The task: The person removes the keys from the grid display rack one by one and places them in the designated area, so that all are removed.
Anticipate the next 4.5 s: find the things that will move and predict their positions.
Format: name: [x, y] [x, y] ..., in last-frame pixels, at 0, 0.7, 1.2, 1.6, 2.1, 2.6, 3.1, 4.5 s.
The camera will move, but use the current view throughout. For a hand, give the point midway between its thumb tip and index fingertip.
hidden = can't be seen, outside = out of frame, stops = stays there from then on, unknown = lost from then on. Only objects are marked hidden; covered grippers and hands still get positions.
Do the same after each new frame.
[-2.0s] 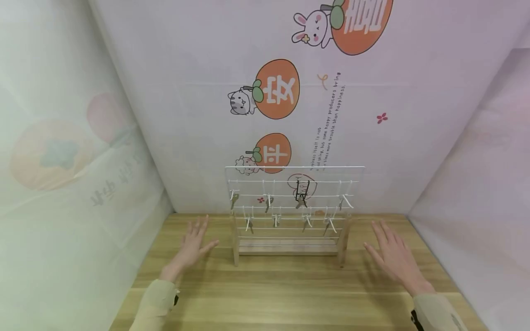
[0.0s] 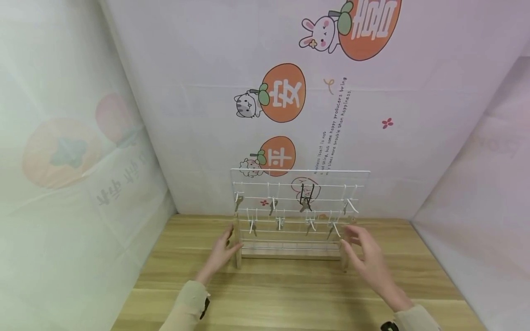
right hand: [349, 236] [325, 233] [309, 232] [297, 232] [282, 226] [269, 222] [258, 219] [245, 199]

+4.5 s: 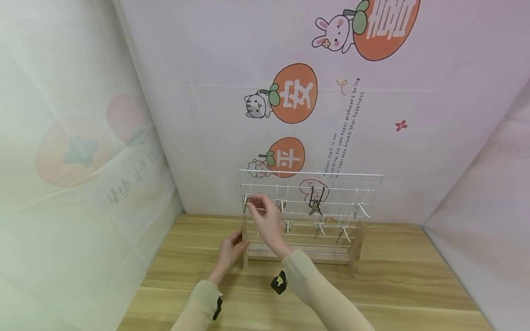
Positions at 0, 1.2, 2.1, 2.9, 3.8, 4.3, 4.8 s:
silver key: [246, 203] [245, 205] [242, 212] [245, 213] [251, 234] [260, 251] [267, 267]
right hand: [254, 201] [252, 203] [250, 205] [253, 206] [260, 226] [268, 243] [273, 259]

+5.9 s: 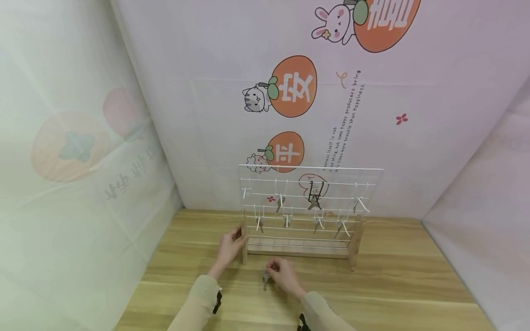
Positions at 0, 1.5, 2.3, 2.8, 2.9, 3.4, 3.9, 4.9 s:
right hand: [271, 271] [268, 273] [268, 272] [270, 263] [272, 261] [274, 251] [284, 231] [289, 203]

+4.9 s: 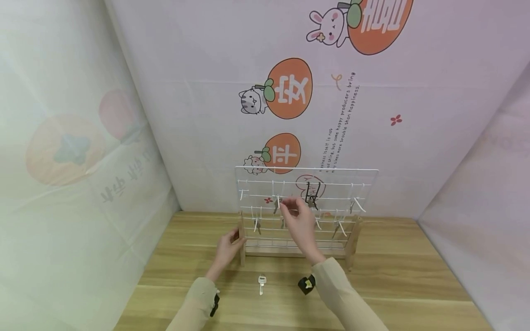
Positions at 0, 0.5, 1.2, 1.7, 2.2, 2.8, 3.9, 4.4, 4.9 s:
silver key: [277, 205] [277, 205] [277, 206] [276, 207] [273, 207] [273, 211] [279, 219] [280, 222] [277, 237]
right hand: [286, 204] [286, 201] [285, 201] [284, 203] [285, 204] [284, 204] [287, 210] [287, 214] [286, 230]

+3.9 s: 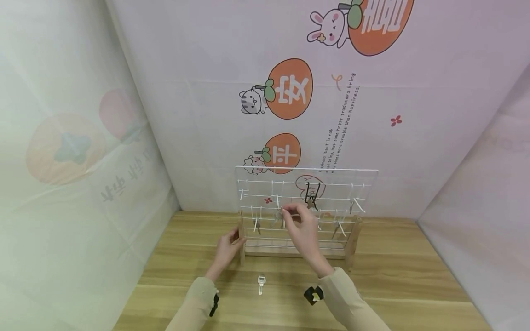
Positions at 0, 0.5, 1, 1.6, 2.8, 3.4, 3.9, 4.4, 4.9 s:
silver key: [279, 219] [279, 222] [276, 237] [278, 257] [276, 281] [273, 283] stops
right hand: [287, 210] [287, 215] [286, 230] [286, 250] [281, 269] [277, 272] stops

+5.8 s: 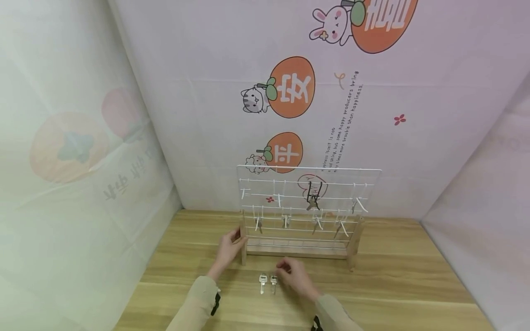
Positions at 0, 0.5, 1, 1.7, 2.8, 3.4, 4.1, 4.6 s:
right hand: [282, 270] [288, 265] [297, 254] [317, 227] [324, 203] stops

